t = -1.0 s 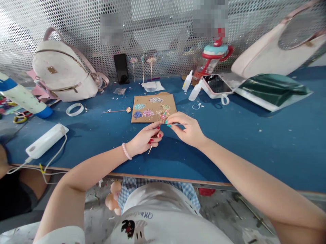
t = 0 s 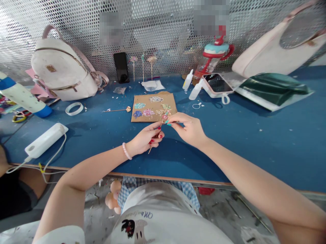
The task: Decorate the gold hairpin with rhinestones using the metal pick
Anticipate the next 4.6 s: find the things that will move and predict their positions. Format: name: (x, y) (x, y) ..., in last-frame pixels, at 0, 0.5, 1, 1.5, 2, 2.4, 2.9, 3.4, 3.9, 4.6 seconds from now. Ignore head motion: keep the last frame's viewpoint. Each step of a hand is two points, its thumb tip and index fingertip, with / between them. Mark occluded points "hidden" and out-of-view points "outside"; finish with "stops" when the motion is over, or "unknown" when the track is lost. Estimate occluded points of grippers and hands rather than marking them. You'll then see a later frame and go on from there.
metal pick: (180, 122) (182, 121) (180, 123) (179, 124) (181, 124) (183, 118) (183, 115) stops
right hand: (170, 122)/(167, 125) (170, 122)/(168, 123) (170, 123)/(167, 125) (170, 124)/(166, 125) (171, 123)/(167, 125) (171, 120)/(170, 121) (171, 119)/(173, 118) stops

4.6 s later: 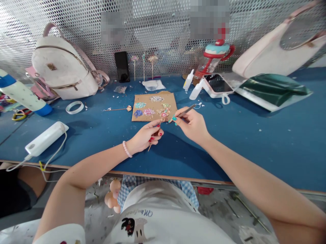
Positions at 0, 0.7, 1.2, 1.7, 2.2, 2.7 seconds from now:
metal pick: (182, 113) (177, 123) (178, 122) (179, 120) (179, 118) (179, 115)
right hand: (173, 118)/(174, 117) (170, 124)/(170, 125) (169, 123)/(168, 125) (171, 121)/(169, 124) (171, 121)/(170, 121) (169, 120)/(171, 120)

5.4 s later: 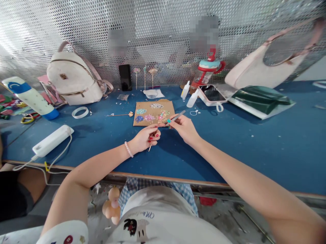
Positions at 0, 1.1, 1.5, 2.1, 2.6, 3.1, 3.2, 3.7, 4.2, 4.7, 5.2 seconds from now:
gold hairpin with rhinestones: (156, 130) (155, 130) (155, 131) (155, 131) (143, 117) (134, 111) (133, 111) (134, 118) (138, 125) (140, 126) (142, 126)
metal pick: (176, 118) (173, 124) (173, 124) (178, 120) (181, 117) (185, 115) (186, 115) (190, 115) (186, 120) (185, 120) (181, 126)
cardboard sheet with rhinestones: (154, 113) (154, 113) (154, 113) (154, 113) (154, 113) (155, 115) (155, 114) (158, 120) (157, 129) stops
left hand: (160, 124)/(164, 126) (158, 123)/(162, 125) (158, 123)/(162, 125) (160, 126)/(163, 127) (147, 114)/(148, 115) (137, 108)/(138, 109) (138, 108)/(138, 108) (141, 115)/(142, 116) (142, 127)/(143, 129) (142, 130)/(142, 131) (143, 132)/(142, 132)
right hand: (167, 120)/(165, 118) (165, 128)/(164, 124) (166, 128)/(165, 124) (170, 122)/(168, 118) (173, 118)/(171, 115) (175, 114)/(172, 112) (175, 114)/(172, 112) (178, 117)/(175, 118) (177, 126)/(175, 129) (175, 125)/(173, 129) (173, 127)/(171, 132)

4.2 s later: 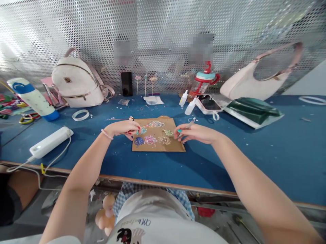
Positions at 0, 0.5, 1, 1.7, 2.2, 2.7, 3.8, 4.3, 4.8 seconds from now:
gold hairpin with rhinestones: (139, 129) (140, 130) (142, 130) (143, 131) (145, 137) (148, 138) stops
metal pick: (185, 127) (185, 127) (181, 132) (181, 129) (181, 128) (181, 127) (181, 126) (181, 125) hidden
left hand: (143, 131)/(143, 134) (142, 135)/(142, 136) (143, 137)/(142, 137) (144, 139)/(143, 139) (148, 142)/(146, 143) stops
right hand: (177, 132)/(175, 135) (175, 131)/(173, 134) (173, 133)/(171, 137) (174, 133)/(171, 133) (173, 132)/(171, 128) (173, 131)/(171, 128) (174, 126)/(172, 124) (173, 126)/(172, 124) unknown

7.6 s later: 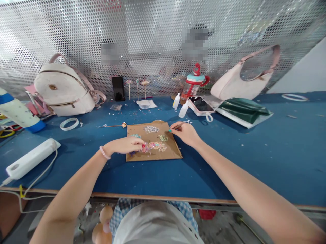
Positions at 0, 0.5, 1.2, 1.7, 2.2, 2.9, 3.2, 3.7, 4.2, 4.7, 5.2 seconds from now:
gold hairpin with rhinestones: (145, 146) (145, 145) (145, 144) (144, 142) (145, 139) stops
left hand: (147, 151)/(145, 151) (147, 150)/(145, 150) (147, 149)/(146, 148) (146, 147)/(145, 145) (148, 144)/(147, 143) stops

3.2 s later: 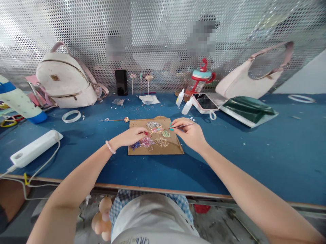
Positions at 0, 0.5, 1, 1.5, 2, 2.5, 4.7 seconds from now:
right hand: (171, 127)/(172, 128) (171, 127)/(173, 129) (171, 127)/(172, 128) (172, 127)/(171, 126) (171, 127)/(170, 126) (174, 123)/(171, 121) unknown

